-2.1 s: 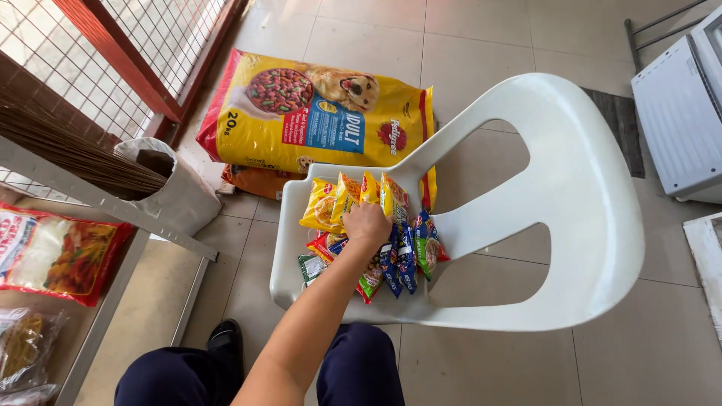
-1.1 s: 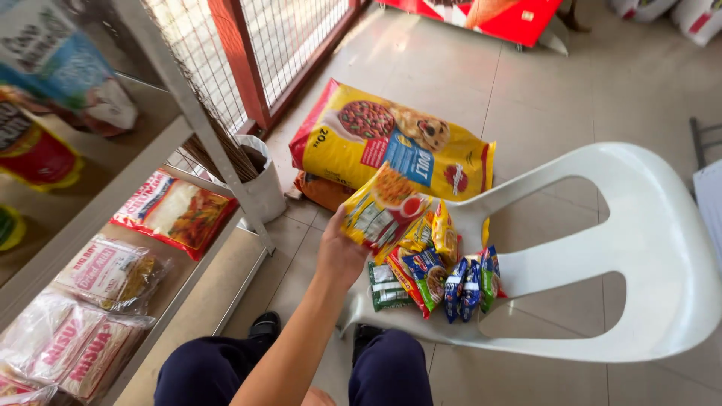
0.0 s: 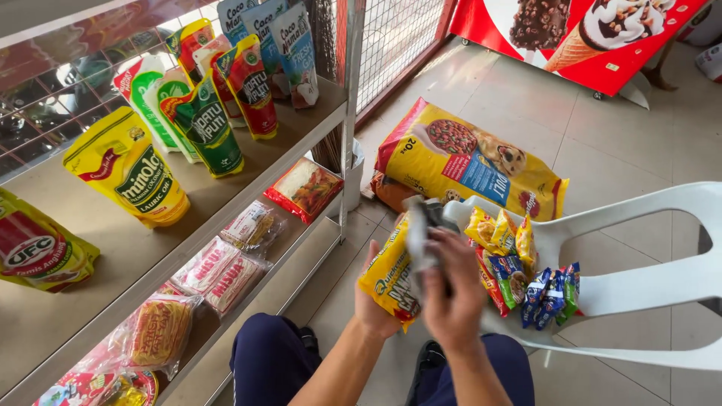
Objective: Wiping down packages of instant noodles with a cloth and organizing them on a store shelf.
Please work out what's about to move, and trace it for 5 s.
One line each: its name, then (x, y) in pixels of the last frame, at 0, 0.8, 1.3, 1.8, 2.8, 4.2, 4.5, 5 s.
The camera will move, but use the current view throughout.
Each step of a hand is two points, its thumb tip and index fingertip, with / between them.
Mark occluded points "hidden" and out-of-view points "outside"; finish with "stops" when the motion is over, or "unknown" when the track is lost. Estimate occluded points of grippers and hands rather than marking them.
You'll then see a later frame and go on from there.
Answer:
yellow Pancit Canton noodle packet: (393, 274) (381, 263) (384, 267) (375, 252) (422, 214) (399, 226) (383, 257) (363, 258)
gray wiping cloth: (425, 242) (411, 256) (416, 242) (408, 237) (386, 266) (394, 273) (412, 236) (389, 247)
left hand: (367, 244)/(413, 232) (361, 226)/(413, 221) (360, 226)/(411, 222) (362, 222)/(414, 222) (376, 227)/(409, 217) (354, 205)/(411, 210) (361, 216)/(415, 219) (349, 220)/(395, 215)
right hand: (429, 263)/(432, 242) (412, 273)/(415, 236) (417, 253)/(420, 222) (400, 247)/(414, 211) (373, 296)/(365, 257) (384, 301)/(379, 268) (409, 242)/(415, 212) (380, 256)/(385, 223)

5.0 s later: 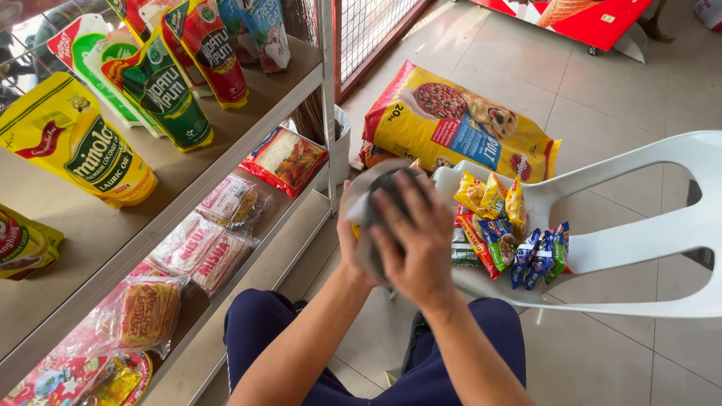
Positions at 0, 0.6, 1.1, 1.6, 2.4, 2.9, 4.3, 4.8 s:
yellow Pancit Canton noodle packet: (359, 229) (374, 198) (376, 220) (383, 221) (398, 188) (378, 200) (369, 209) (377, 218)
gray wiping cloth: (386, 217) (389, 235) (403, 225) (430, 220) (392, 238) (400, 232) (398, 223) (409, 214)
left hand: (342, 189)/(392, 183) (336, 180)/(390, 184) (344, 188)/(400, 191) (335, 182)/(406, 183) (355, 177)/(407, 188) (345, 174)/(408, 179) (321, 176)/(392, 179) (329, 182)/(397, 179)
right hand: (376, 227)/(381, 191) (376, 258)/(374, 226) (401, 240)/(400, 210) (432, 222)/(437, 192) (374, 271)/(369, 238) (392, 257)/(389, 224) (393, 244)/(391, 209) (412, 224)/(413, 194)

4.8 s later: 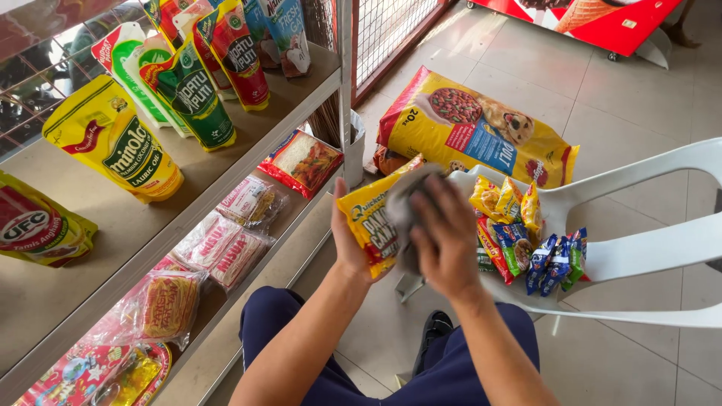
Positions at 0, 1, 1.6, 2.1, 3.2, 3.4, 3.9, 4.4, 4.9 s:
yellow Pancit Canton noodle packet: (380, 220) (388, 226) (405, 186) (406, 190) (388, 235) (407, 189) (406, 196) (395, 218) (441, 230)
gray wiping cloth: (413, 217) (426, 213) (394, 240) (386, 248) (426, 214) (389, 248) (396, 251) (422, 222) (452, 277)
left hand: (333, 184)/(401, 181) (363, 179)/(421, 177) (352, 181)/(398, 185) (355, 179)/(393, 196) (353, 192)/(415, 188) (354, 185)/(393, 197) (355, 189)/(415, 202) (366, 191)/(417, 188) (449, 238)/(402, 182)
right hand: (416, 226)/(417, 196) (422, 214)/(427, 182) (372, 262)/(363, 231) (371, 276)/(359, 246) (424, 217)/(431, 180) (370, 279)/(358, 244) (381, 277)/(373, 241) (422, 228)/(421, 195) (467, 206)/(424, 193)

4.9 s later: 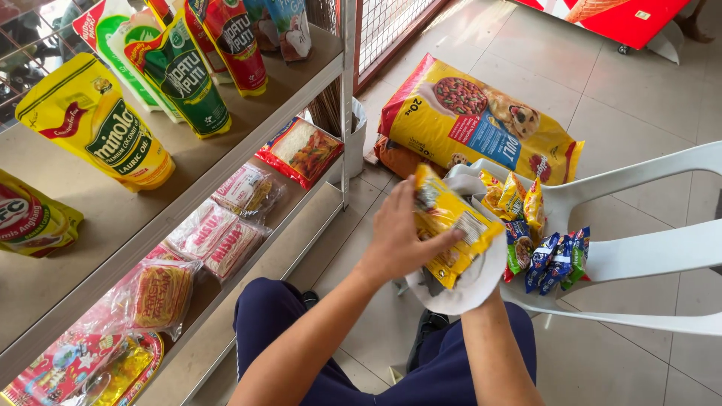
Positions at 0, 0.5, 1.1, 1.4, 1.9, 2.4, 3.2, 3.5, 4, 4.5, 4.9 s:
yellow Pancit Canton noodle packet: (451, 228) (430, 211) (424, 182) (408, 211) (410, 215) (414, 214) (395, 199) (413, 174) (415, 177) (426, 170) (391, 213)
gray wiping cloth: (460, 276) (479, 237) (416, 216) (439, 214) (440, 209) (442, 209) (426, 210) (393, 223) (386, 224) (396, 211) (423, 204)
left hand: (459, 237)/(412, 178) (407, 211)/(414, 204) (390, 198)/(427, 193) (366, 191)/(421, 190) (373, 193)/(433, 186) (374, 190)/(437, 185) (342, 181)/(413, 177) (346, 183)/(399, 180) (350, 193)/(396, 182) (359, 193)/(410, 188) (361, 193)/(419, 193)
right hand: (479, 204)/(435, 190) (504, 217)/(491, 201) (407, 231)/(408, 200) (442, 212)/(455, 180) (442, 203)/(450, 172) (443, 202)/(449, 172) (425, 215)/(431, 183) (367, 243)/(363, 209) (367, 245)/(363, 213) (377, 230)/(377, 196) (419, 207)/(429, 175)

